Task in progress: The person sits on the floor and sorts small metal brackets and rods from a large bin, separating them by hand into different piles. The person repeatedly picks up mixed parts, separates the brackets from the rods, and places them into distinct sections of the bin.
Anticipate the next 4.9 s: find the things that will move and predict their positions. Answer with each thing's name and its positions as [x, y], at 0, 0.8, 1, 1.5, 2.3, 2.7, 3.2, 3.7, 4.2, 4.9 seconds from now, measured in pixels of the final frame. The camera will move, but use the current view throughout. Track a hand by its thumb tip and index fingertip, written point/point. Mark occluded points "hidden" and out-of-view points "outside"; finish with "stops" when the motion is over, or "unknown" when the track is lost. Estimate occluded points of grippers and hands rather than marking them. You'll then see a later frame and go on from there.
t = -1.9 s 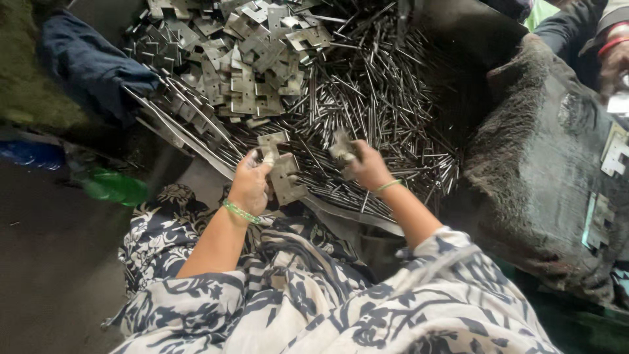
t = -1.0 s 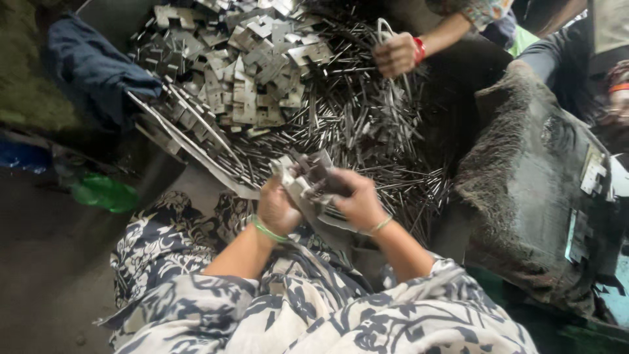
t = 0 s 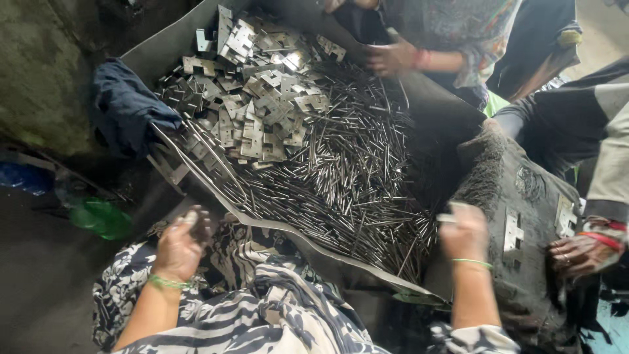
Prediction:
long U-shaped metal tongs: [208, 155] [208, 155] [208, 155] [208, 155] [208, 155] [198, 150] [257, 153] [272, 168] [369, 160] [376, 197]
left hand: [191, 214]/[195, 210] [128, 221]/[136, 215] [128, 222]/[137, 214] [118, 226]/[131, 216] [144, 213]/[151, 213] [149, 212]/[153, 210] [152, 213]/[157, 211] [154, 213]/[159, 211] [151, 215]/[156, 214] [167, 212]/[174, 210]
right hand: [449, 224]/[449, 216] [387, 265]/[389, 264] [387, 268]/[390, 267] [414, 248]/[408, 247] [262, 200]/[259, 178] [237, 183]/[227, 161] [291, 175]/[285, 159] [303, 205]/[296, 190] [396, 183]/[393, 172] [372, 207]/[374, 198]

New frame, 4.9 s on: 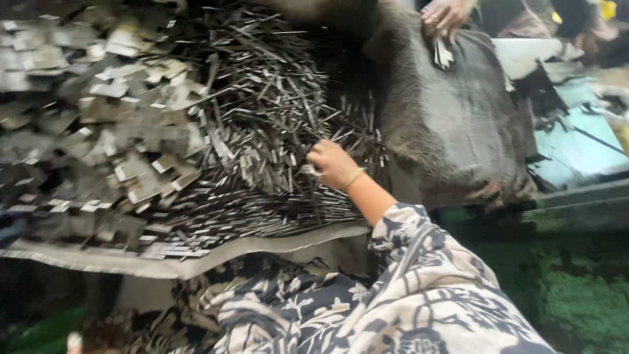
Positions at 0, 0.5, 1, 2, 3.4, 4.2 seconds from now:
long U-shaped metal tongs: [311, 167] [330, 154] [327, 169] [305, 164] [330, 150] [235, 175]
left hand: [105, 307]/[112, 299] [141, 254]/[137, 241] [325, 180]/[328, 177] [282, 198]/[273, 196] [350, 158]/[334, 146] [224, 223]/[198, 202]
right hand: [314, 170]/[311, 161] [328, 154]/[335, 142] [327, 172]/[333, 159] [288, 199]/[278, 171] [327, 158]/[339, 151] [218, 200]/[213, 174]

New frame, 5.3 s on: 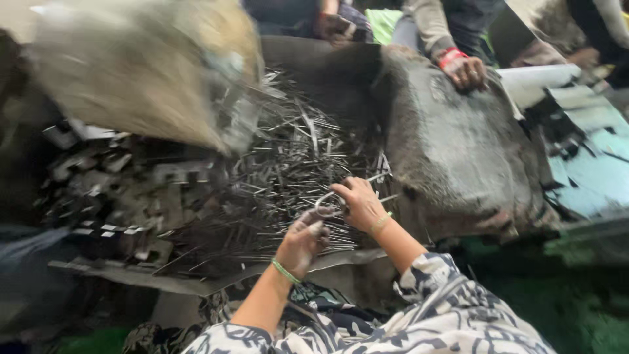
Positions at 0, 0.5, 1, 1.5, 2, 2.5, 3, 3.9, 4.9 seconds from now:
long U-shaped metal tongs: [344, 202] [318, 238] [236, 256] [50, 301] [82, 309] [79, 310] [222, 265] [225, 193] [257, 166]
left hand: [316, 223]/[323, 212] [278, 275]/[286, 284] [177, 291]/[193, 313] outside outside outside [175, 338]/outside [138, 301]/[142, 297] [162, 296]/[163, 294]
right hand: [347, 211]/[332, 185] [308, 269]/[290, 235] [274, 273]/[238, 253] [240, 315]/[198, 306] [231, 321]/[195, 310] [225, 326]/[196, 309] [207, 315]/[214, 273] [244, 234]/[247, 197] [298, 178]/[280, 151]

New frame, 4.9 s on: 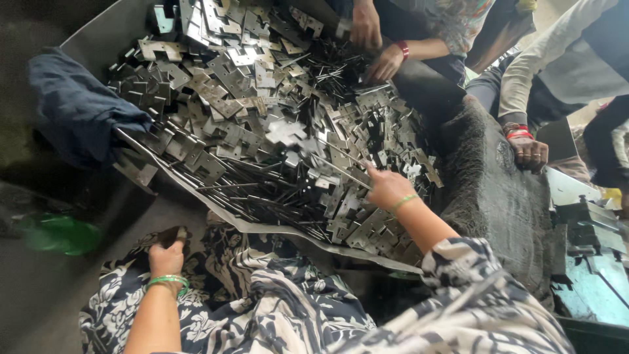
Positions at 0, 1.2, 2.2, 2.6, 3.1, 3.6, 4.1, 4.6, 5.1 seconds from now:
long U-shaped metal tongs: [342, 164] [362, 161] [250, 123] [278, 156] [240, 168] [168, 185] stops
notched metal hinge bracket: hidden hidden hidden hidden hidden hidden hidden [396, 190] [383, 192]
left hand: [182, 237]/[181, 235] [197, 237]/[195, 234] [204, 223]/[202, 232] [198, 224]/[197, 225] [207, 230]/[206, 221] [201, 228]/[197, 221] [180, 216]/[178, 212] [264, 175]/[251, 158] [284, 186]/[273, 182]
right hand: [377, 193]/[369, 161] [380, 203]/[387, 172] [277, 153]/[272, 116] [314, 190]/[307, 148] [255, 198]/[256, 161] [201, 222]/[196, 174] [356, 222]/[346, 197] [379, 236]/[379, 215] [395, 222]/[388, 201]

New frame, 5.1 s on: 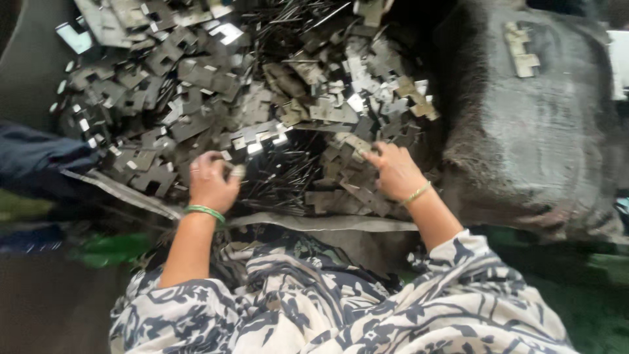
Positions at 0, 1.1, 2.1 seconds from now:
notched metal hinge bracket: [356, 147] [385, 155] [568, 69]
left hand: [238, 171]/[228, 169] [220, 151]/[228, 144] [238, 136]/[218, 137]
right hand: [379, 177]/[366, 155] [388, 144]/[388, 130] [513, 131]/[530, 102]

